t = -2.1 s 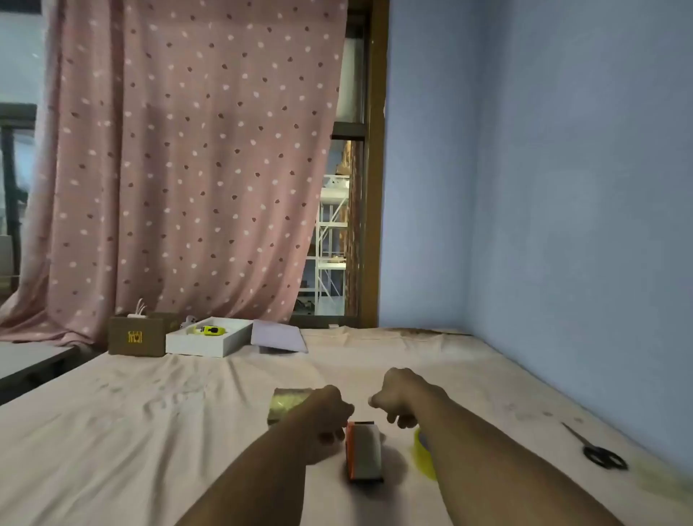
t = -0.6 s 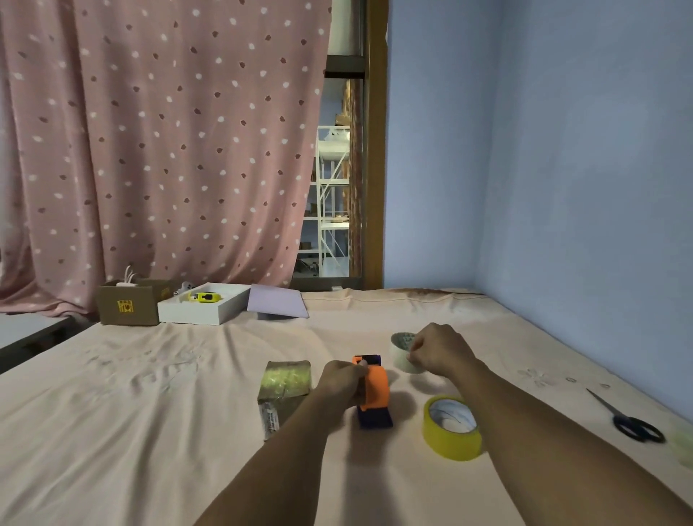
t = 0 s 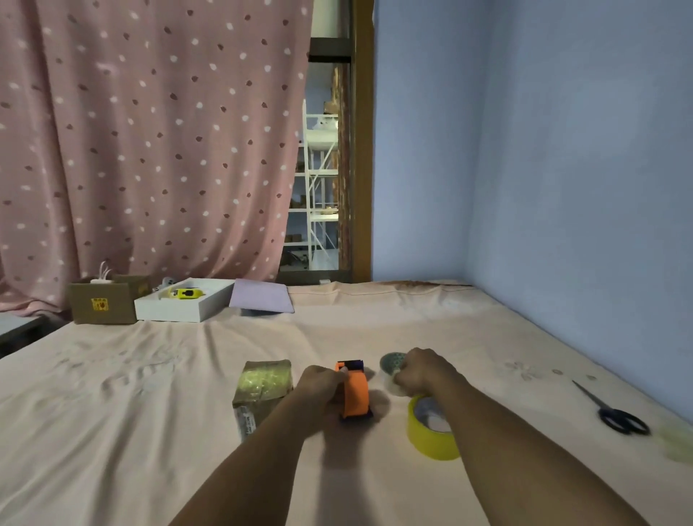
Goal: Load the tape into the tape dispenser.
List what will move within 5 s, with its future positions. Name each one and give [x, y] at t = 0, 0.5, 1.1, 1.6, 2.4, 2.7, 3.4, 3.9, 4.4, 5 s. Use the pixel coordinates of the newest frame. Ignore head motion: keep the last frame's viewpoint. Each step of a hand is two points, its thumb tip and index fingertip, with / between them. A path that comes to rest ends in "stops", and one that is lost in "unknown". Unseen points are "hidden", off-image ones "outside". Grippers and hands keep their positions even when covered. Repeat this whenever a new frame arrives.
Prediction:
orange and blue tape dispenser: [354, 390] [354, 390] [353, 392] [342, 392] [354, 391] [352, 398] [353, 396] [353, 398] [353, 399] [368, 415]
yellow tape roll: [434, 427] [438, 431] [387, 376] [364, 395] [353, 404] [353, 406] [354, 405] [354, 406] [355, 407] [358, 415]
left hand: [349, 374]/[350, 388] [346, 376]/[340, 385] [341, 382]/[343, 387] [339, 372]/[341, 382] [359, 384]/[349, 393] [357, 380]/[349, 395] [359, 383]/[347, 394] [362, 383]/[344, 396] [364, 386]/[348, 401] [356, 378]/[362, 395]
right hand: [397, 381]/[409, 373] [406, 441]/[436, 430] [387, 379]/[398, 385] [364, 392]/[366, 401] [356, 344]/[366, 367] [346, 368]/[349, 377] [360, 372]/[355, 374] [362, 375]/[352, 367] [349, 372]/[351, 376] [361, 369]/[367, 373]

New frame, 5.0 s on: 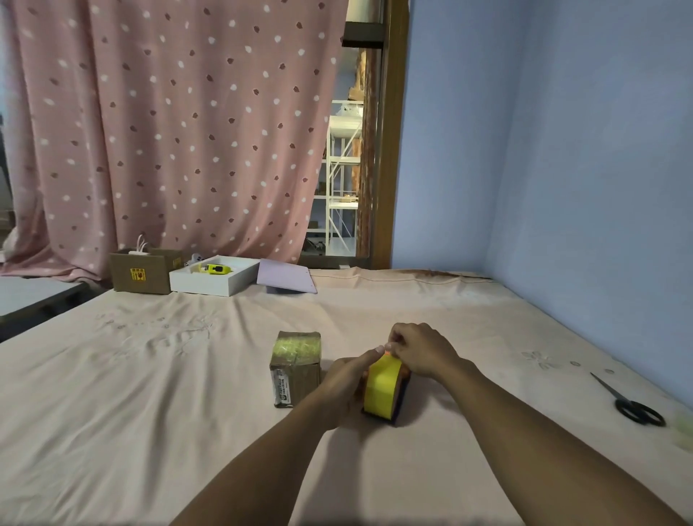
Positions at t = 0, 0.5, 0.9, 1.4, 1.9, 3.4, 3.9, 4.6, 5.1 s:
orange and blue tape dispenser: [394, 386] [396, 395] [395, 400] [395, 403] [395, 403] [395, 407] stops
yellow tape roll: [383, 386] [380, 394] [377, 398] [377, 402] [378, 402] [376, 412] [374, 414] stops
left hand: [384, 351]/[388, 368] [400, 343]/[377, 362] [389, 363]/[386, 380] [393, 367]/[387, 376] [392, 366]/[384, 379] [396, 379]/[387, 392] [389, 384]/[386, 397] [385, 383]/[381, 400] [380, 383]/[376, 403]
right hand: [387, 345]/[392, 349] [392, 353]/[395, 359] [391, 358]/[395, 365] [390, 365]/[399, 369] [398, 371]/[401, 378] [399, 365]/[407, 370] [406, 369]/[410, 376] [422, 374]/[416, 374] [421, 391]/[412, 383]

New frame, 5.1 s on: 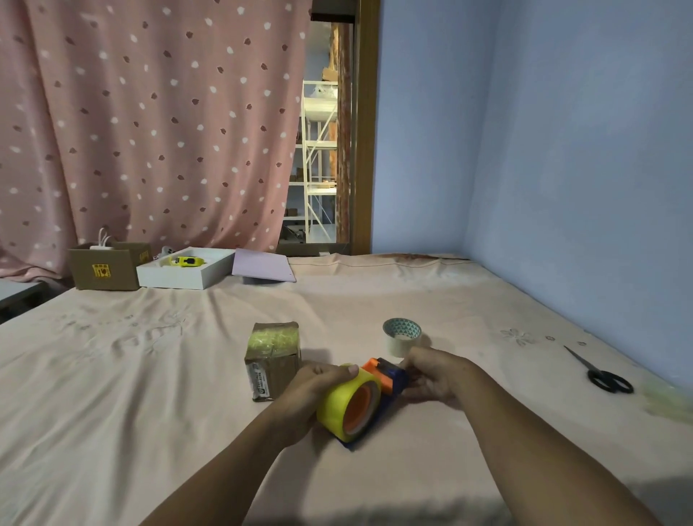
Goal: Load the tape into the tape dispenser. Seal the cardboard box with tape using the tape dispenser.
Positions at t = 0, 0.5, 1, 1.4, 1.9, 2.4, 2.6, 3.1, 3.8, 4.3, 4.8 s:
orange and blue tape dispenser: [374, 395] [377, 351] [377, 333] [364, 324] [328, 309] [317, 311] [313, 310] [308, 308] [311, 315] [309, 307] [328, 311]
yellow tape roll: [350, 405] [354, 363] [356, 348] [346, 339] [329, 336] [342, 323] [341, 319] [334, 315] [337, 323] [337, 316] [355, 319]
small cardboard box with label: [273, 360] [273, 360] [273, 360] [273, 360] [272, 362] [300, 363] stops
left hand: [360, 371]/[356, 390] [350, 332]/[359, 343] [349, 313]/[362, 318] [339, 302]/[345, 323] [247, 335]/[245, 340] [258, 337]/[265, 343] [240, 302]/[264, 327] [245, 310]/[257, 322] [257, 336]/[262, 337] [246, 326]/[250, 326] [248, 345]/[253, 347]
right hand: [403, 374]/[394, 367] [376, 326]/[361, 325] [402, 311]/[358, 314] [346, 334]/[339, 322] [330, 333]/[325, 288] [317, 317]/[291, 289] [314, 315]/[288, 288] [311, 315]/[283, 289] [317, 319]/[288, 301] [318, 307]/[289, 289] [334, 313]/[306, 296]

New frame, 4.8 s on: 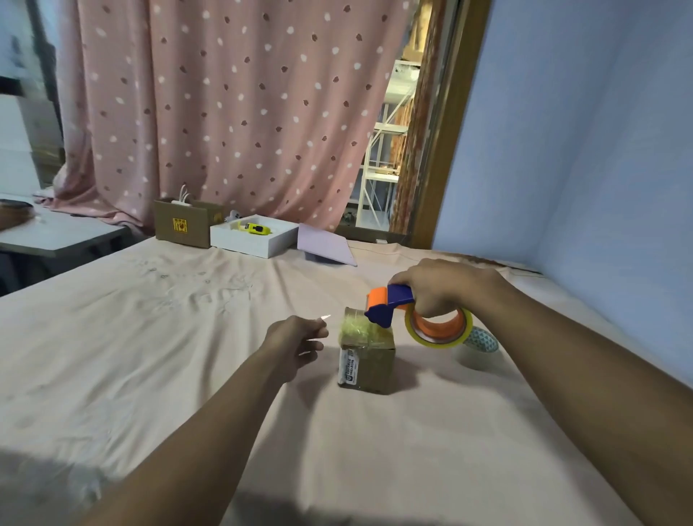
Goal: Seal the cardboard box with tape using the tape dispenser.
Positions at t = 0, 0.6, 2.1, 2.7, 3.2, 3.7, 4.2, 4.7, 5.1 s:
orange and blue tape dispenser: [409, 307] [422, 320] [449, 329] [479, 344] [473, 355] [464, 352] [461, 349] [488, 331] [510, 335]
yellow tape roll: [439, 321] [451, 339] [477, 349] [510, 367] [503, 375] [499, 370] [497, 359] [532, 342] [549, 351]
small cardboard box with label: [367, 352] [381, 356] [389, 363] stops
left hand: [321, 326]/[325, 328] [349, 343]/[351, 334] [383, 312]/[378, 331] [383, 314]/[375, 313] [415, 321]/[401, 324] [401, 348]/[408, 332] [407, 346]/[412, 331] [398, 346]/[408, 335] [413, 359]/[412, 340]
right hand: [417, 311]/[387, 287] [430, 324]/[402, 299] [459, 340]/[426, 307] [494, 349]/[459, 325] [482, 361]/[451, 332] [475, 358]/[447, 333] [469, 350]/[450, 329] [489, 331]/[486, 312] [507, 338]/[495, 319]

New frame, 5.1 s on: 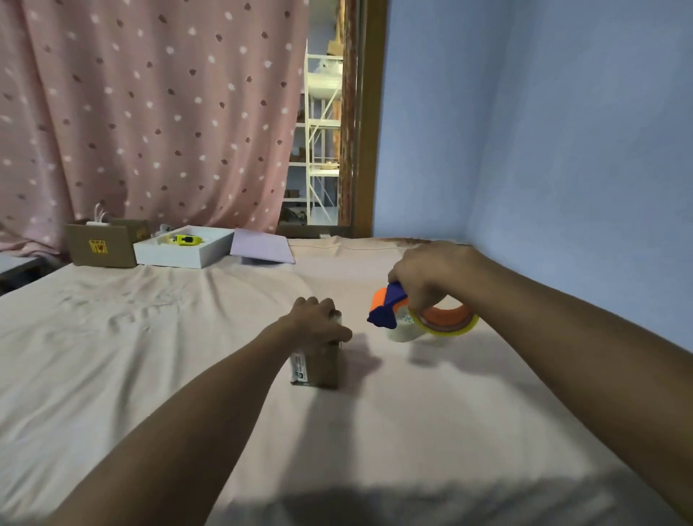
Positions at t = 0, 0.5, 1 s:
orange and blue tape dispenser: [412, 304] [394, 318] [377, 343]
yellow tape roll: [444, 312] [399, 344] [369, 369]
small cardboard box with label: [315, 351] [291, 343] [289, 349]
left hand: [337, 342]/[339, 324] [315, 325]/[305, 312] [313, 327]/[301, 316]
right hand: [407, 307]/[399, 292] [405, 333]/[403, 312] [379, 362]/[384, 355]

